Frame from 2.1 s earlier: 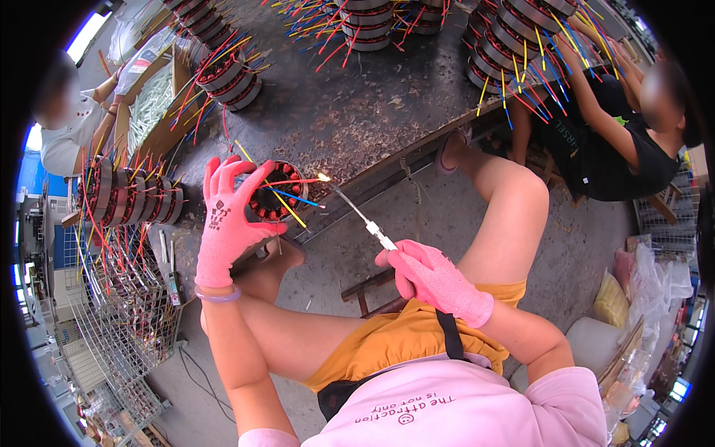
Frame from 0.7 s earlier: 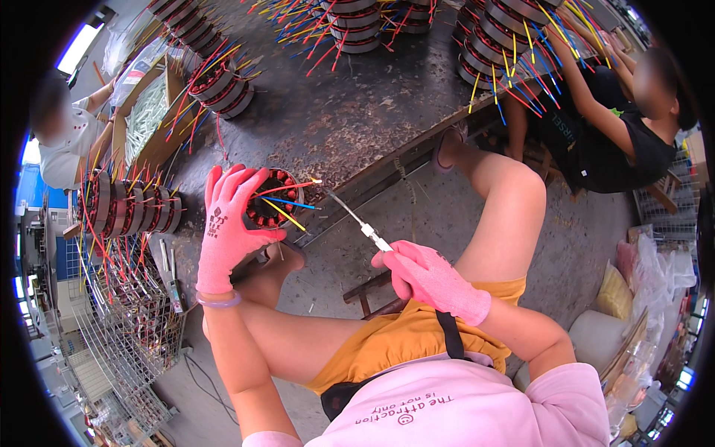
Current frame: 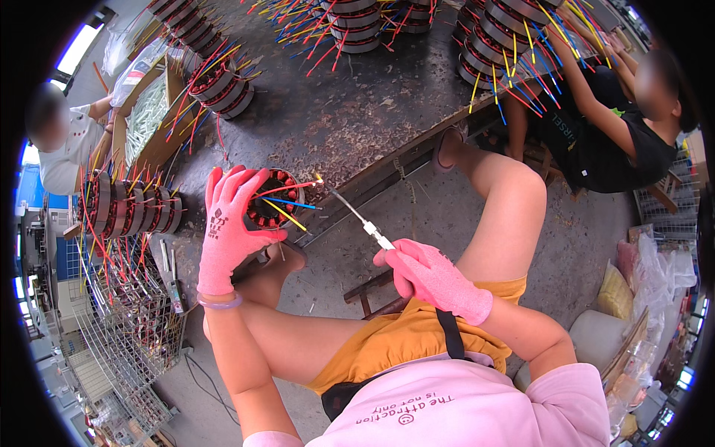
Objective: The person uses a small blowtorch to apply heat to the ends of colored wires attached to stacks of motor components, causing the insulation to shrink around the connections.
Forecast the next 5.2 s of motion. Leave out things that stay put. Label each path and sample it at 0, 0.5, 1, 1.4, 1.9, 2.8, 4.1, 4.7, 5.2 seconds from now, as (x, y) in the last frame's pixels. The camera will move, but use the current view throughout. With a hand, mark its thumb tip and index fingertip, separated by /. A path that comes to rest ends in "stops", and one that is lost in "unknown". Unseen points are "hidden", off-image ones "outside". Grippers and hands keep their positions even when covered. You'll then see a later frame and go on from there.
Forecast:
small metal blowtorch: (378, 236) (377, 236) (377, 236) (378, 235) (421, 216) (431, 202) (435, 204) (433, 208) (393, 244)
motor stator with colored wires: hidden hidden (272, 199) (273, 200) (224, 168) (201, 70) stops
motor stator with colored wires: (97, 203) (97, 203) (97, 203) (97, 203) (97, 203) (97, 203) (97, 203) (104, 180) (260, 193)
right hand: (391, 253)/(382, 266) (391, 253)/(382, 266) (390, 252)/(381, 266) (393, 253)/(383, 265) (436, 232)/(417, 245) (447, 218)/(427, 230) (449, 221)/(428, 231) (446, 228)/(428, 237) (404, 260)/(395, 267)

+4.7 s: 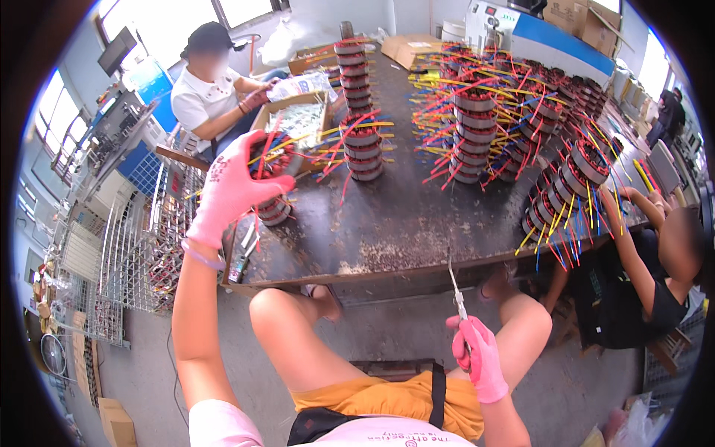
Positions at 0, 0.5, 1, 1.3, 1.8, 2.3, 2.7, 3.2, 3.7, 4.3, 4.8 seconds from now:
small metal blowtorch: (461, 307) (423, 323) (415, 323) stops
motor stator with colored wires: (273, 160) (351, 245) stops
left hand: (290, 184)/(266, 135) (353, 268)/(350, 222) stops
right hand: (464, 322)/(449, 327) (426, 335)/(416, 341) (418, 335)/(407, 343) stops

